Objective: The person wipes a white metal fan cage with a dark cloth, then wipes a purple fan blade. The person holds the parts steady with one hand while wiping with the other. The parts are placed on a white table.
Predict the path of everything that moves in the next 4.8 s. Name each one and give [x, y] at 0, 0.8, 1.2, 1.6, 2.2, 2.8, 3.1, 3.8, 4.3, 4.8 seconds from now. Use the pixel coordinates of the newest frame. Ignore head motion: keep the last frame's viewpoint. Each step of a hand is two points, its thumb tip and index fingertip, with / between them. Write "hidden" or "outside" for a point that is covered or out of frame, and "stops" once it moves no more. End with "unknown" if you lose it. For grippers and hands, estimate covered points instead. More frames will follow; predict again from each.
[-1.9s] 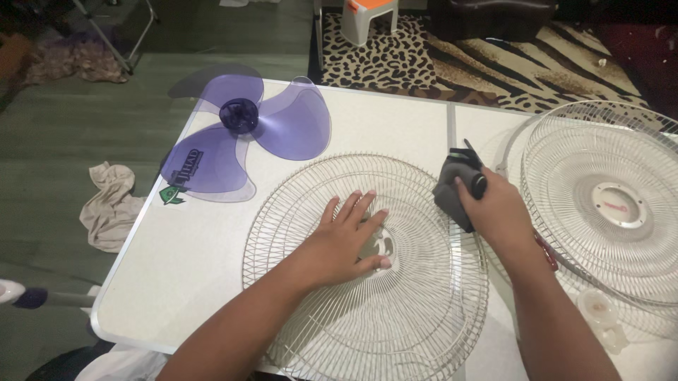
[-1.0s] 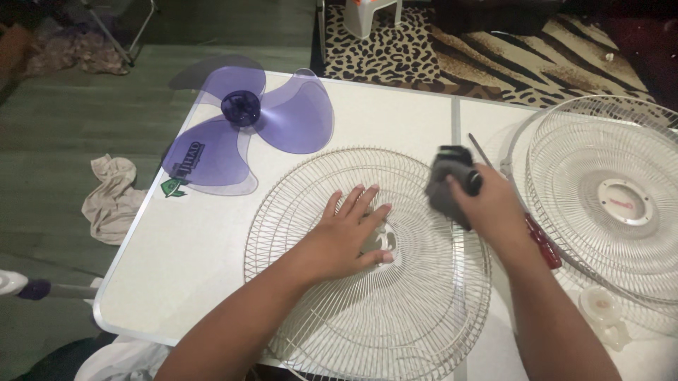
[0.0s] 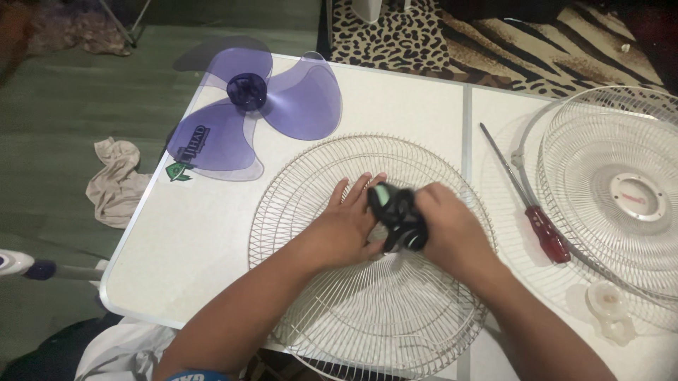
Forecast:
dark cloth: [398, 216] [438, 184] [407, 205] [466, 164] [388, 222] [451, 168] [459, 164] [429, 181] [400, 207] [405, 192]
white metal fan cage with perforated hub: [374, 243] [373, 241] [372, 242] [371, 243] [369, 245] [369, 243] [370, 240] [369, 245] [369, 245] [360, 238]
left hand: [389, 245]/[393, 190] [397, 246]/[393, 192] [395, 247]/[388, 197] [396, 248]/[392, 194] [375, 243]/[386, 199] [376, 222]/[378, 204] [375, 222]/[374, 213] [372, 223]/[373, 214] [376, 227]/[376, 206] outside/[446, 356]
right hand: [407, 232]/[418, 206] [450, 202]/[460, 180] [405, 227]/[423, 202] [452, 178]/[480, 160] [387, 241]/[401, 208] [440, 186]/[463, 166] [453, 184]/[480, 162] [436, 198]/[449, 173] [413, 220]/[418, 191] [409, 210]/[424, 179]

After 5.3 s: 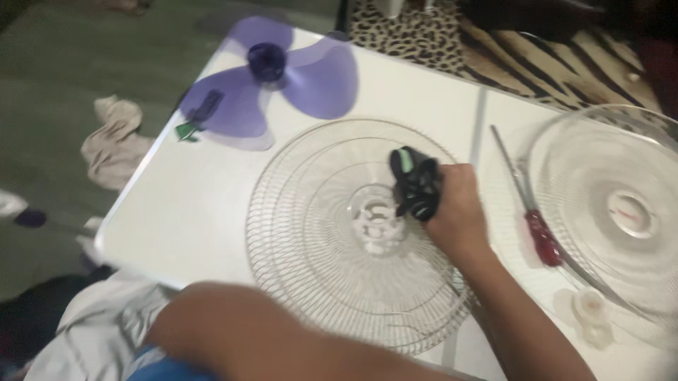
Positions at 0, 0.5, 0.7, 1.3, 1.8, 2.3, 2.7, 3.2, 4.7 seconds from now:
dark cloth: [416, 183] [404, 186] [409, 187] [417, 186] [397, 203] [439, 175] [425, 187] [421, 190] [465, 172]
left hand: [420, 281]/[422, 265] [464, 353]/[493, 348] [452, 351]/[487, 359] [390, 169]/[404, 145] [377, 219]/[390, 176] [379, 219]/[389, 183] [378, 216]/[390, 182] [363, 215]/[388, 182] [368, 204]/[410, 170]
right hand: [415, 200]/[438, 170] [416, 203]/[430, 171] [413, 203]/[434, 175] [420, 204]/[442, 175] [407, 221]/[421, 197] [445, 198]/[462, 175] [431, 209]/[448, 187] [413, 213]/[436, 192] [452, 195]/[485, 181]

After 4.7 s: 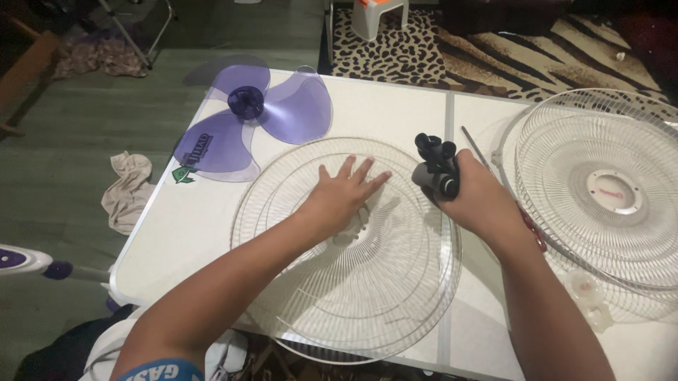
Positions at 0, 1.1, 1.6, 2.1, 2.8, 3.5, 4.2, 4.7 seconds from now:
dark cloth: [436, 167] [423, 168] [368, 209] [433, 154] [406, 172] [355, 233] [371, 206] [413, 166]
left hand: [354, 209]/[387, 172] [344, 213]/[342, 163] [349, 238]/[346, 166] [345, 235]/[353, 174] [342, 232]/[353, 174] [338, 225]/[354, 177] [335, 230]/[350, 177] [342, 235]/[351, 177]
right hand: [426, 190]/[457, 173] [417, 194]/[441, 170] [386, 221]/[385, 189] [423, 173]/[444, 159] [409, 195]/[423, 170] [378, 238]/[370, 213] [385, 220]/[391, 204] [409, 186]/[423, 158]

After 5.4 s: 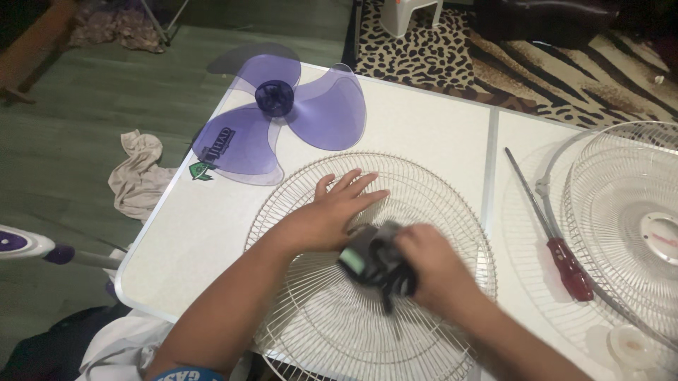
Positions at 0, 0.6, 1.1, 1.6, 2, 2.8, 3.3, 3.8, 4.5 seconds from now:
dark cloth: [378, 262] [471, 179] [400, 235] [426, 208] [462, 185] [381, 272] [468, 189] [472, 189] [456, 198]
left hand: [359, 245]/[385, 194] [366, 254]/[382, 194] [359, 253]/[383, 196] [364, 247]/[382, 196] [365, 249]/[381, 197] [361, 245]/[380, 197] [367, 258]/[386, 196] [379, 247]/[420, 205] [374, 243]/[386, 184]
right hand: [399, 270]/[394, 236] [464, 204]/[487, 182] [420, 256]/[424, 224] [439, 229]/[449, 203] [464, 211]/[480, 182] [402, 280]/[403, 252] [471, 214]/[490, 198] [474, 215]/[494, 197] [458, 222]/[480, 203]

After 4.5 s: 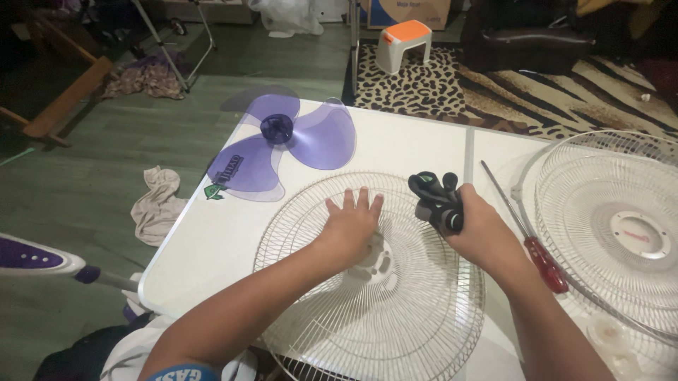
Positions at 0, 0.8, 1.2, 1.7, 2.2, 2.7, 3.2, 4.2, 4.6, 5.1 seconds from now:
dark cloth: [436, 202] [437, 197] [458, 181] [384, 241] [431, 201] [417, 215] [457, 187] [447, 193] [455, 185] [375, 264]
right hand: [440, 224]/[459, 206] [431, 217]/[448, 193] [454, 200]/[470, 185] [401, 259]/[407, 239] [435, 217]/[450, 203] [421, 237]/[431, 214] [458, 207]/[474, 189] [439, 216]/[452, 183] [447, 200]/[468, 186] [390, 273]/[398, 252]

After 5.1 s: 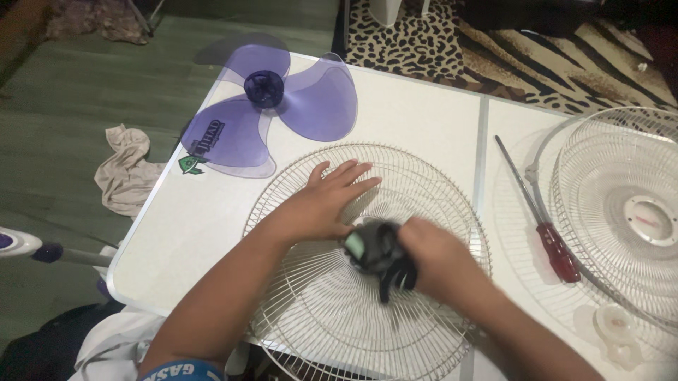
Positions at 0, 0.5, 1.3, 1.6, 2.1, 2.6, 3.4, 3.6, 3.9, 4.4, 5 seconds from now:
dark cloth: [380, 255] [428, 200] [425, 220] [382, 283] [448, 232] [465, 216] [455, 221] [495, 202] [492, 200] [447, 228] [470, 230]
left hand: [364, 240]/[377, 182] [364, 243]/[376, 181] [363, 240]/[376, 180] [366, 240]/[376, 179] [366, 239]/[380, 178] [366, 239]/[378, 178] [365, 240]/[377, 181] [367, 237]/[377, 199] [387, 258]/[378, 237] [408, 289]/[409, 232] [414, 265]/[388, 215]
right hand: [396, 264]/[406, 243] [431, 217]/[451, 196] [425, 238]/[450, 213] [389, 292]/[398, 262] [445, 252]/[468, 211] [469, 238]/[489, 204] [459, 244]/[479, 213] [478, 222]/[511, 202] [482, 221]/[511, 201] [450, 249]/[476, 222] [453, 251]/[467, 223]

